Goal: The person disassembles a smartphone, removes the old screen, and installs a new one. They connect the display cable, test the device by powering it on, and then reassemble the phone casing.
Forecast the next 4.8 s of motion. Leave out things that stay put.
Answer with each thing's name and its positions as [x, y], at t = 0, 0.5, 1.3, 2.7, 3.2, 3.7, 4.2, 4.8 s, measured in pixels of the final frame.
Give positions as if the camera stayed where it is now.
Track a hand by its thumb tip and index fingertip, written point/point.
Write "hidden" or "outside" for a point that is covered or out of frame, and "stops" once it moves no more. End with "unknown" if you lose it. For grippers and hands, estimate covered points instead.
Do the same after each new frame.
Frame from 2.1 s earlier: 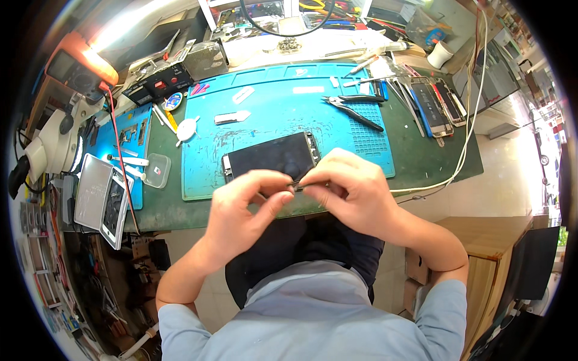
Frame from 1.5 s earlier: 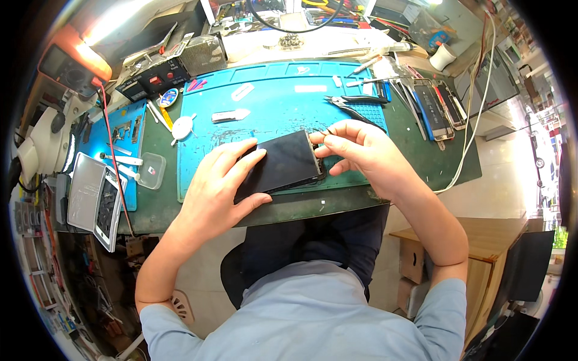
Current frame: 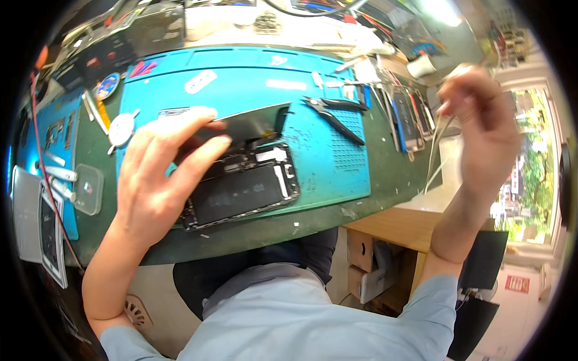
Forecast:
black smartphone with loose screen: [239, 176] [233, 161] [244, 173] [241, 178] [240, 179] [245, 178] stops
white power cable: [434, 144] [456, 144] [402, 184] [422, 169] [416, 161] stops
left hand: [199, 165]/[215, 139] [190, 143]/[208, 121] [182, 156]/[205, 140] [206, 167]/[218, 148] [219, 189]/[223, 161] [221, 196]/[229, 173] stops
right hand: [449, 91]/[447, 74] [368, 97]/[368, 84] [388, 95]/[377, 84] [279, 174]/[277, 167] [263, 169]/[266, 162] [266, 172]/[265, 163] [267, 175]/[265, 163] [272, 182]/[260, 163]

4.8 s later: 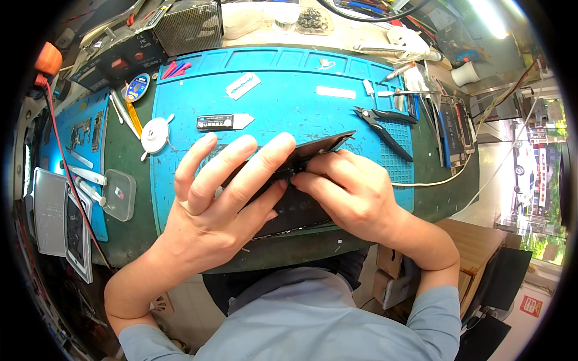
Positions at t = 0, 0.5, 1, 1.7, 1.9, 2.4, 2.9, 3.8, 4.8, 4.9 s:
black smartphone with loose screen: [293, 195] [291, 196] [291, 195] [282, 200] [279, 199] [283, 194] [273, 190] [263, 182] [268, 181] [271, 182]
white power cable: [457, 175] [457, 174] [455, 177] [455, 183] [454, 182] [458, 190] stops
left hand: [260, 209]/[275, 187] [264, 207]/[271, 187] [248, 189]/[273, 176] [253, 239]/[259, 170] [243, 239]/[245, 166] [242, 236]/[246, 148] [232, 231]/[220, 126] [222, 218]/[224, 127] [224, 215]/[232, 127] [225, 215]/[236, 128]
right hand: [316, 196]/[305, 176] [319, 197]/[304, 180] [316, 186]/[316, 176] [338, 207]/[331, 202] [342, 215]/[337, 211] [356, 200]/[361, 191] [402, 97]/[418, 64] [335, 112]/[349, 67] [318, 76]/[323, 72] [332, 74]/[336, 73]

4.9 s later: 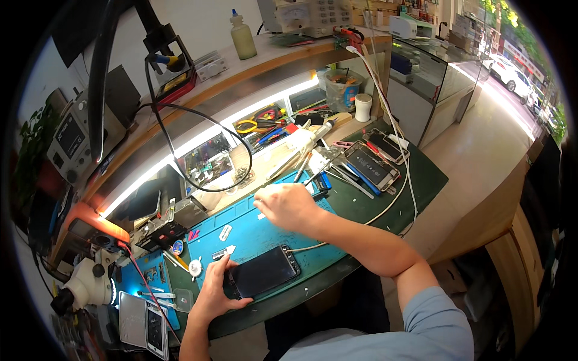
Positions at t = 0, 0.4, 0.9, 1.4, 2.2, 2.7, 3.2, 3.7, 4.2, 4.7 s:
right hand: [258, 205]/[263, 201] [267, 195]/[273, 193] [267, 192]/[274, 192] [267, 192]/[271, 189] [276, 183]/[278, 180] [282, 180]/[288, 178] [281, 181]/[287, 178] [277, 186]/[283, 182] [279, 182]/[286, 182] [280, 181]/[284, 178]

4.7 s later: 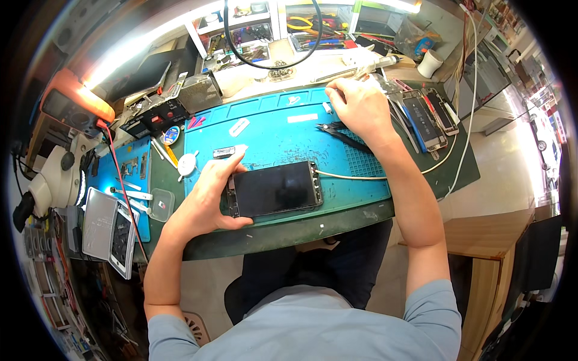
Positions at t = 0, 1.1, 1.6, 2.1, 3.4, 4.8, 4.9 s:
black smartphone with loose screen: [275, 190] [272, 192] [277, 189] [273, 188] [289, 178] stops
left hand: [245, 222]/[246, 151] [241, 222]/[239, 154] [250, 228]/[247, 154] [251, 221]/[243, 147] [246, 183]/[261, 128] [244, 159]/[248, 134] [243, 157]/[248, 135]
right hand: [329, 90]/[333, 89] [324, 93]/[329, 95] [331, 90]/[335, 92] [312, 114]/[314, 106] [301, 156]/[289, 153] [331, 105]/[320, 96] [334, 102]/[322, 92]

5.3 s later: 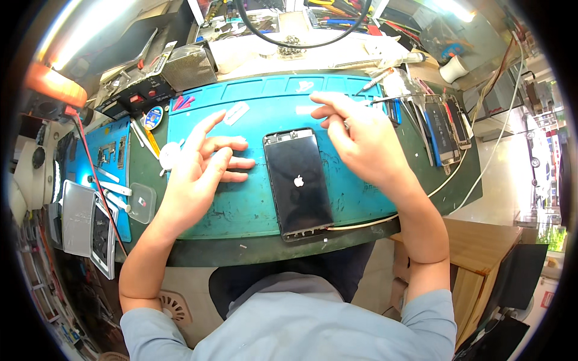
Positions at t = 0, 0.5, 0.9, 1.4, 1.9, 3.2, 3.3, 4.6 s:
black smartphone with loose screen: [298, 184] [297, 178] [293, 177] [271, 150] [302, 135] [302, 132] [301, 132] [309, 146]
left hand: [225, 148]/[224, 115] [235, 157]/[239, 125] [228, 152]/[236, 128] [215, 127]/[273, 130] [249, 103]/[323, 121] [247, 99]/[327, 129] [246, 99]/[327, 127] [250, 104]/[332, 134]
right hand: [335, 117]/[318, 98] [312, 112]/[301, 106] [297, 111]/[284, 106] [298, 78]/[280, 71] [331, 66]/[312, 56] [333, 90]/[328, 78] [336, 90]/[327, 74] [301, 100]/[302, 85]

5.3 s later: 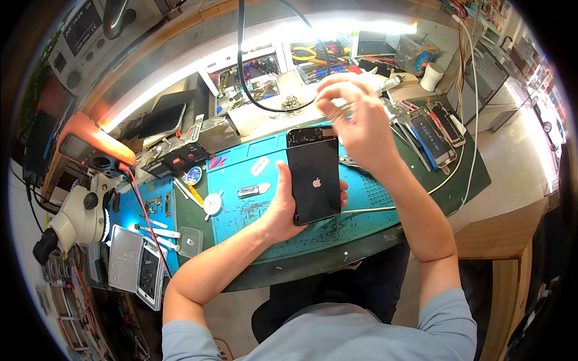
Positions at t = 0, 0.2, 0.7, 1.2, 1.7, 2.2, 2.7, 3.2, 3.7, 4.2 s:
left hand: [272, 159]/[339, 174] [274, 157]/[339, 173] [268, 157]/[330, 169] [266, 153]/[327, 167] [267, 155]/[331, 170] [274, 156]/[331, 166] [273, 156]/[333, 169] [271, 155]/[332, 167] stops
right hand: [319, 104]/[324, 102] [352, 88]/[350, 96] [337, 111]/[332, 105] [333, 127]/[319, 115] [315, 152]/[312, 139] [315, 145]/[316, 137] [316, 144]/[319, 135] [336, 116]/[327, 107] [334, 131]/[327, 124] [326, 138]/[328, 132]

